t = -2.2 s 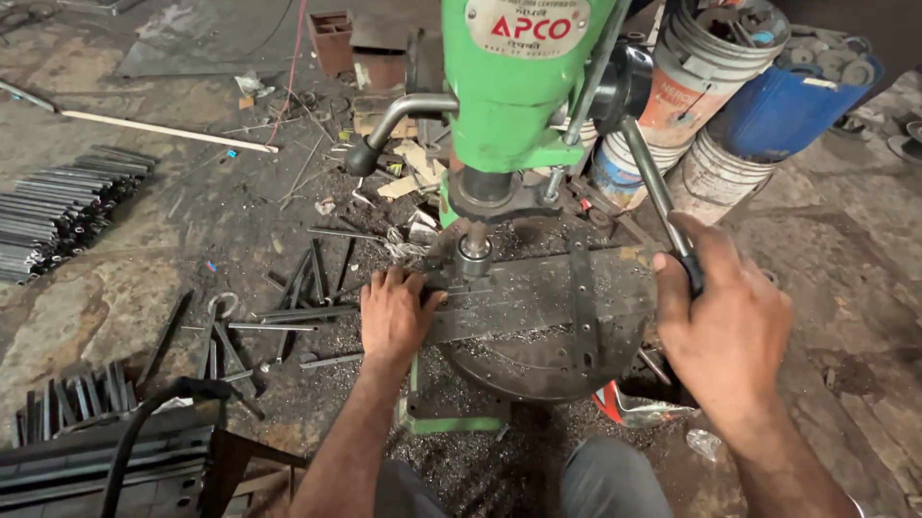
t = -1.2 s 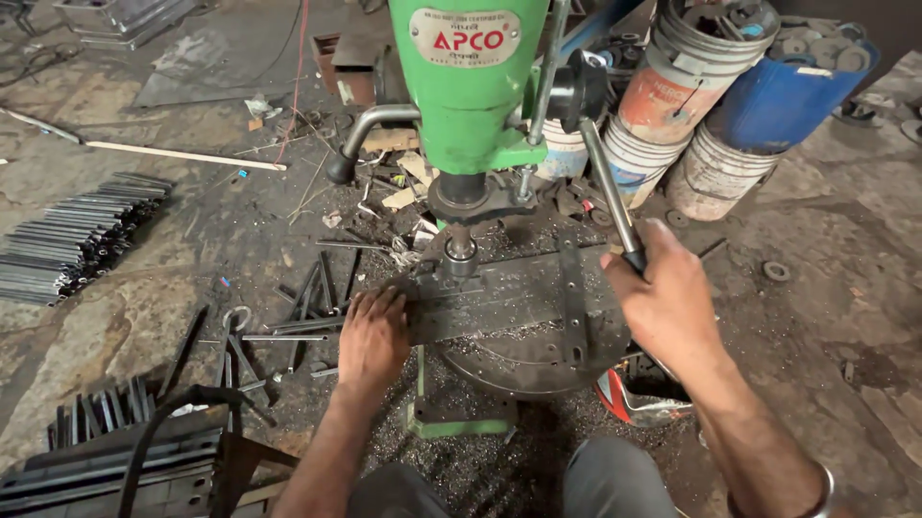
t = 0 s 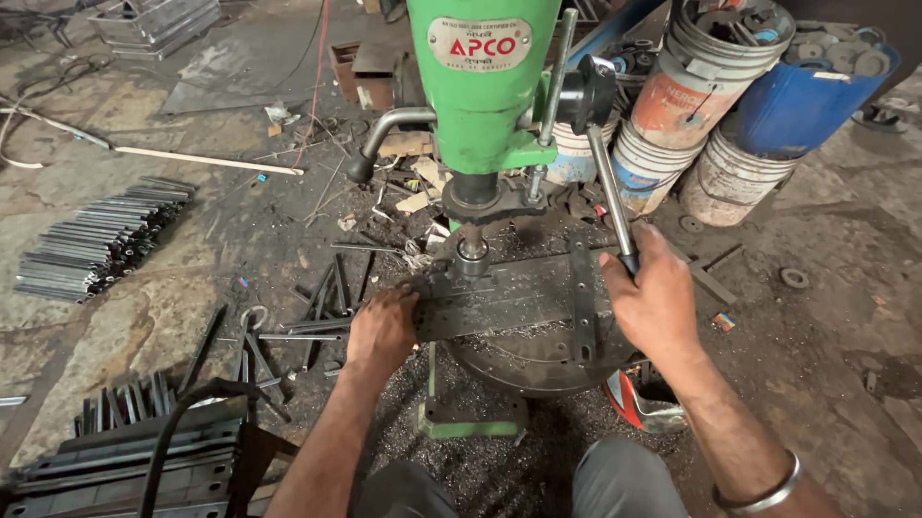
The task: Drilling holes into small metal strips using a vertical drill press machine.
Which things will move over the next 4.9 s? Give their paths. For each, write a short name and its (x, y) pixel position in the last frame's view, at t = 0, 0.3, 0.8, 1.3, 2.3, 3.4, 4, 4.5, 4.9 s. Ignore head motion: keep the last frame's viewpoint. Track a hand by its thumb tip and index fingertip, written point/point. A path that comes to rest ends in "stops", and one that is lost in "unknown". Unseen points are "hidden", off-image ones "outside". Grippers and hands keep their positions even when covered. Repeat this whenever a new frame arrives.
drill press feed lever with black grip: (612, 201) (610, 200) (606, 200) (602, 198) (594, 197) (633, 208) (653, 195) stops
small flat metal strip: (439, 294) (439, 292) (435, 292) (437, 293) (437, 291) (427, 300) (421, 298) (427, 298) (444, 298)
left hand: (402, 311)/(413, 296) (404, 305)/(410, 298) (399, 304)/(411, 295) (406, 304)/(409, 298) (409, 297)/(407, 300) (412, 299)/(407, 287) (394, 302)/(395, 283) (402, 308)/(402, 289) (440, 302)/(439, 287)
right hand: (607, 256)/(626, 236) (603, 253)/(624, 231) (599, 250)/(618, 229) (596, 250)/(616, 234) (589, 248)/(609, 234) (664, 248)/(668, 230) (693, 226)/(693, 220) (710, 218)/(706, 218) (699, 217)/(698, 210)

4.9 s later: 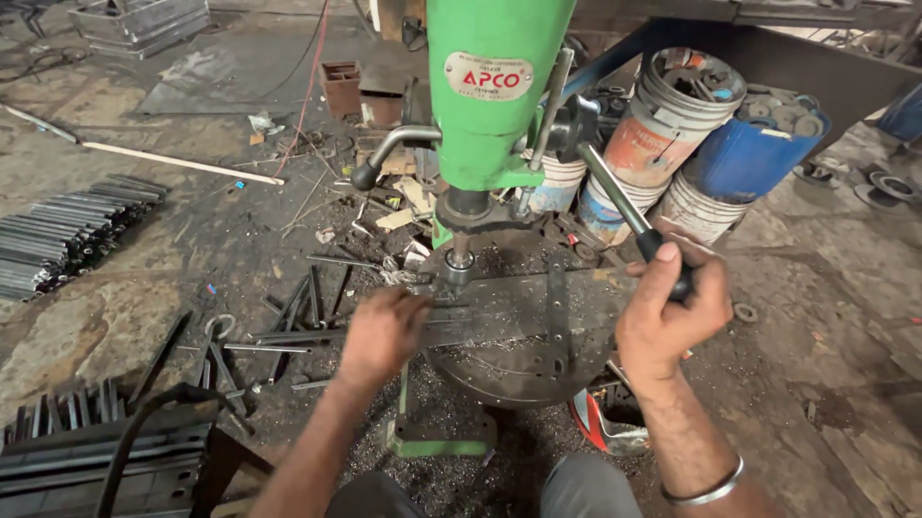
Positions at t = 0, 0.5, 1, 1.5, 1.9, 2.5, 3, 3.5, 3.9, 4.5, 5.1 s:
drill press feed lever with black grip: (632, 217) (631, 216) (634, 215) (631, 214) (632, 219) (615, 228) (613, 230) (612, 231) (639, 205) (599, 237) (593, 237)
left hand: (426, 314)/(425, 300) (547, 223)/(508, 185) (533, 217)/(513, 192) (533, 225)/(517, 202) (542, 238)/(526, 223) (547, 214)/(504, 174) (534, 213)/(506, 181) (539, 214)/(510, 181) (526, 227)/(507, 201) (516, 215)/(499, 190) (527, 214)/(508, 181)
right hand: (672, 246)/(670, 240) (666, 242)/(665, 241) (670, 241)/(667, 243) (666, 242)/(666, 240) (665, 247)/(664, 245) (641, 271)/(642, 266) (637, 274)/(639, 271) (637, 273)/(640, 268) (676, 224)/(676, 224) (619, 284)/(626, 266) (602, 292)/(617, 265)

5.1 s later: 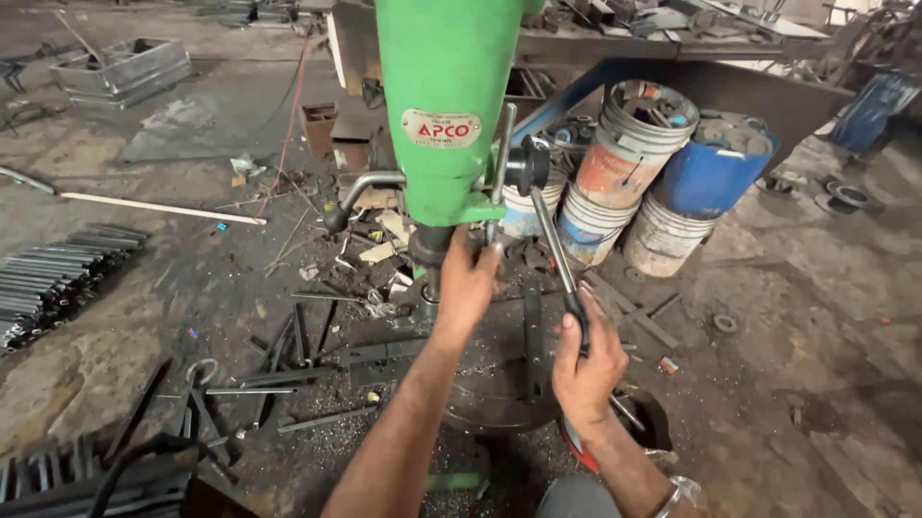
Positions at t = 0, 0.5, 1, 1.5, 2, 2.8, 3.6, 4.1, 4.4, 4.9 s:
drill press feed lever with black grip: (560, 263) (559, 265) (560, 260) (573, 262) (573, 256) (591, 262) stops
left hand: (498, 244)/(479, 214) (495, 242)/(488, 217) (498, 244)/(491, 220) (494, 265)/(498, 246) (499, 227)/(492, 222) (510, 486)/(515, 477) (399, 358)/(390, 346) (398, 354)/(386, 343) (401, 362)/(394, 348) (408, 349)/(397, 335)
right hand: (574, 315)/(585, 288) (570, 318)/(583, 290) (577, 315)/(588, 288) (598, 294)/(600, 280) (601, 291)/(602, 277) (616, 297)/(618, 288) stops

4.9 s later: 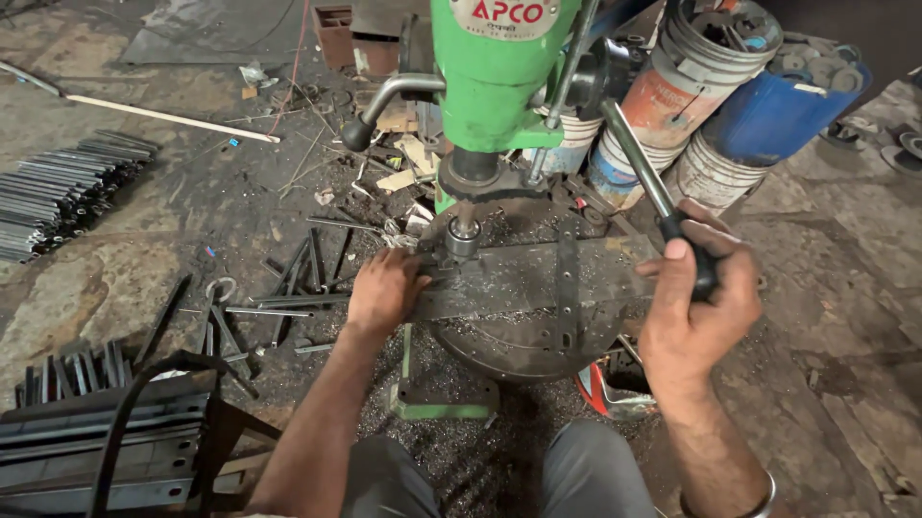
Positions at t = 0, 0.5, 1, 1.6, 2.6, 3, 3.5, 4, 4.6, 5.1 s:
drill press feed lever with black grip: (657, 193) (658, 193) (644, 196) (639, 193) (659, 174) (661, 178) (658, 181) (658, 185) (638, 195) (636, 196)
left hand: (429, 280)/(418, 264) (427, 279)/(414, 260) (560, 165)/(526, 145) (546, 152)/(531, 139) (557, 240)/(547, 217) (450, 302)/(438, 298) (415, 280)/(408, 265) (427, 268)/(413, 256) (549, 149)/(519, 146) (530, 149)/(541, 145)
right hand: (685, 244)/(690, 230) (686, 238)/(690, 230) (665, 244)/(671, 232) (660, 245)/(667, 233) (677, 218)/(689, 212) (677, 223)/(691, 219) (674, 225)/(687, 217) (673, 228)/(687, 218) (653, 240)/(666, 228) (647, 247)/(661, 237)

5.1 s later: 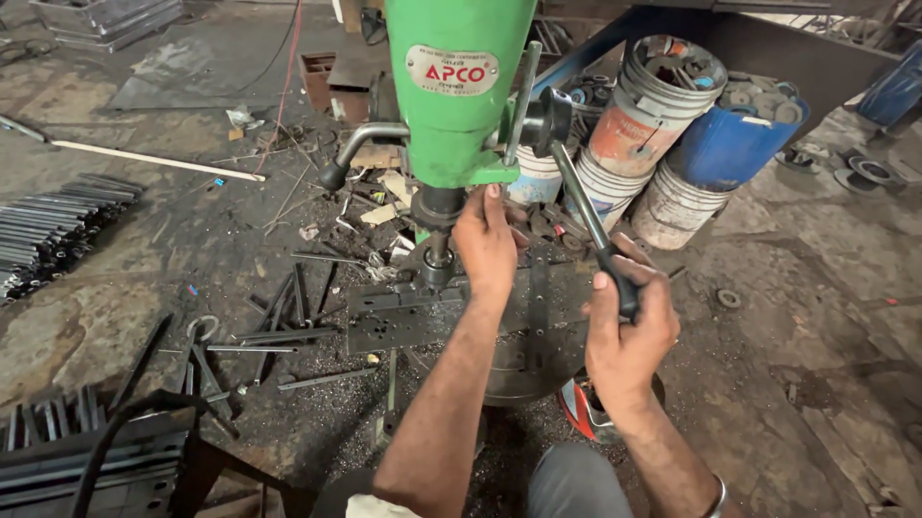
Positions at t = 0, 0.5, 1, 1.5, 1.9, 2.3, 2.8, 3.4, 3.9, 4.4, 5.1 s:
drill press feed lever with black grip: (594, 227) (596, 226) (609, 212) (607, 211) (614, 209) stops
small flat metal strip: (409, 299) (409, 299) (409, 299) (409, 299) (409, 299) (412, 300) (403, 306) (405, 311) (397, 325) (450, 393) (446, 427)
left hand: (496, 186)/(507, 183) (508, 188)/(508, 180) (511, 189)/(492, 179) (501, 198)/(493, 182) (481, 400)/(481, 380) (400, 315)/(384, 313) (387, 313)/(376, 296) (393, 323)/(382, 304) (396, 347)/(382, 336) (443, 409)/(451, 416) (428, 410)/(440, 433)
right hand: (603, 275)/(616, 264) (607, 271)/(618, 259) (627, 243)/(637, 234) (625, 242)/(638, 233) (620, 257)/(672, 226) (524, 363)/(524, 343) (496, 364)/(501, 350) (722, 290)/(709, 298) (536, 418)/(543, 398) (460, 455)/(454, 434) (467, 476)/(449, 468)

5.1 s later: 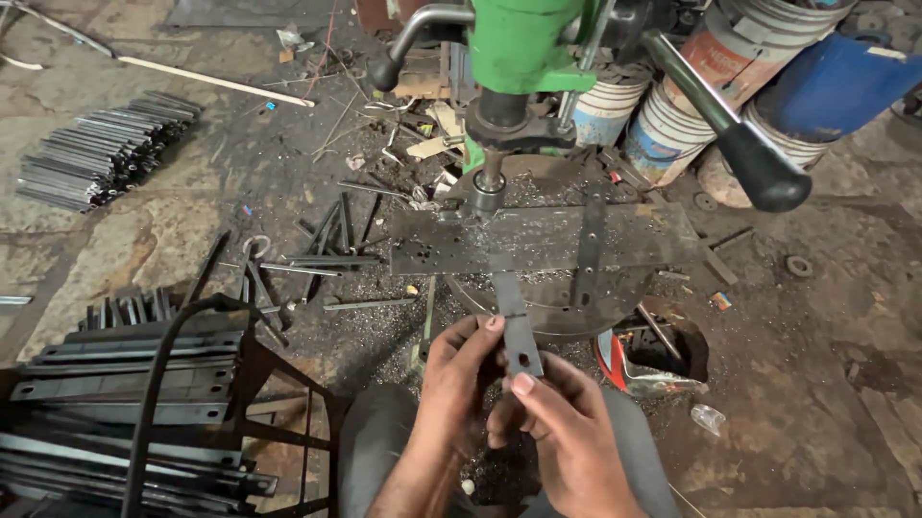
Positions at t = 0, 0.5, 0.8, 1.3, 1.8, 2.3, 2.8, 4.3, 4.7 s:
drill press feed lever with black grip: (720, 118) (720, 118) (720, 118) (720, 118) (720, 118) (720, 118) (720, 118) (720, 118) (703, 109)
small flat metal strip: (516, 325) (522, 313) (527, 310) (500, 367) (511, 381) (494, 376) (499, 379) (467, 240) (465, 238)
left hand: (490, 320)/(500, 343) (497, 307)/(513, 336) (503, 306)/(514, 335) (491, 384)/(500, 382) (499, 397)/(509, 400) (500, 399)/(511, 369) (504, 404)/(518, 371) (456, 241)/(448, 235) (451, 247)/(442, 237)
right hand: (526, 380)/(507, 375) (547, 364)/(522, 354) (556, 359)/(531, 350) (528, 442)/(517, 436) (530, 469)/(514, 444) (535, 461)/(527, 435) (531, 470)/(533, 442) (705, 283)/(719, 256) (701, 137)/(721, 114)

